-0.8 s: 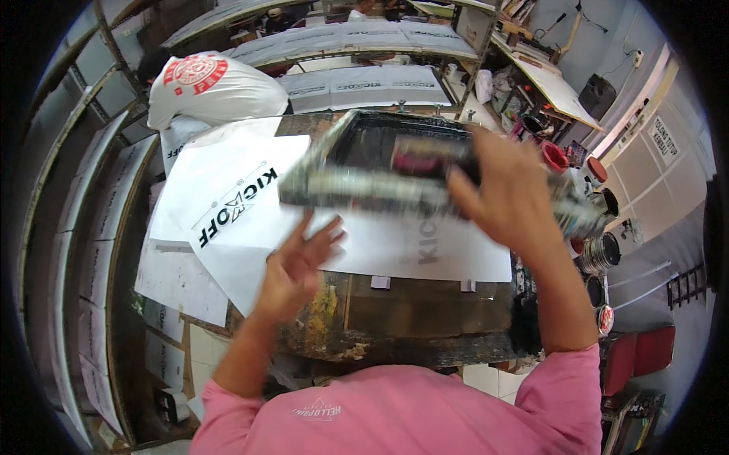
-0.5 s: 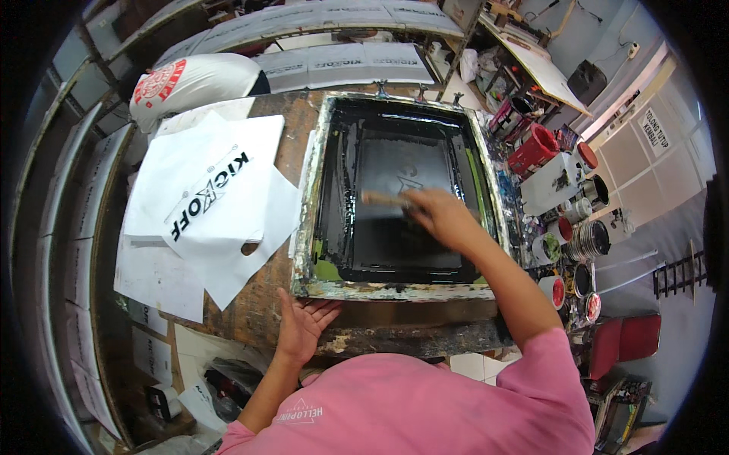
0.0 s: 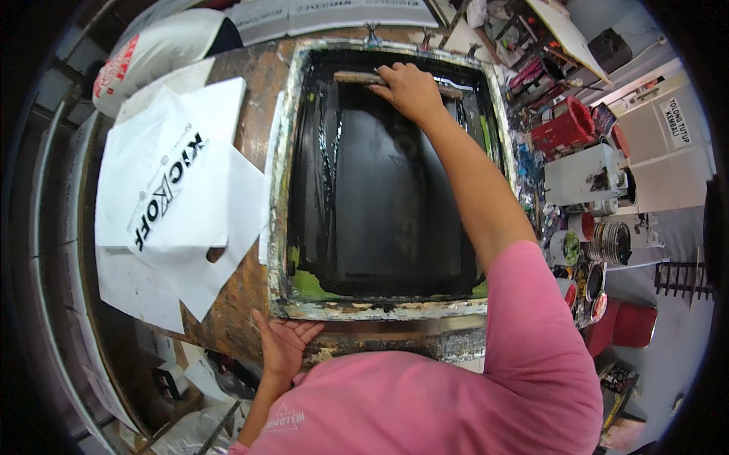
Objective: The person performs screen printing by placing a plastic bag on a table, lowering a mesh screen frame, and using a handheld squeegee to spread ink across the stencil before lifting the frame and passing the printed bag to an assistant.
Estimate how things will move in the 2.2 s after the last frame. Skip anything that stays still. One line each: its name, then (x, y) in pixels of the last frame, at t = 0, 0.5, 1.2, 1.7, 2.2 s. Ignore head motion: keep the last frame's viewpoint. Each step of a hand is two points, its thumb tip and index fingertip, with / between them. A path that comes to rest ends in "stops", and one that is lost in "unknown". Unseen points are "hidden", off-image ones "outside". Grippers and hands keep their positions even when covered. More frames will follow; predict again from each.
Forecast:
ink-stained screen printing frame: (390, 180) (395, 188) (421, 234) (390, 146) (358, 37)
wooden-handled squeegee: (396, 84) (399, 250) (414, 272) (414, 29) outside
white KICKOFF plastic bag: (364, 296) (364, 296) (364, 296) (364, 296) (378, 224)
left hand: (251, 308)/(295, 307) (244, 307)/(295, 297) (190, 354)/(255, 295) (354, 287)/(299, 242) (231, 236)/(214, 217)
right hand: (376, 89)/(382, 76) (378, 266)/(383, 241) (401, 290)/(432, 266) outside/(582, 80) outside/(539, 24)

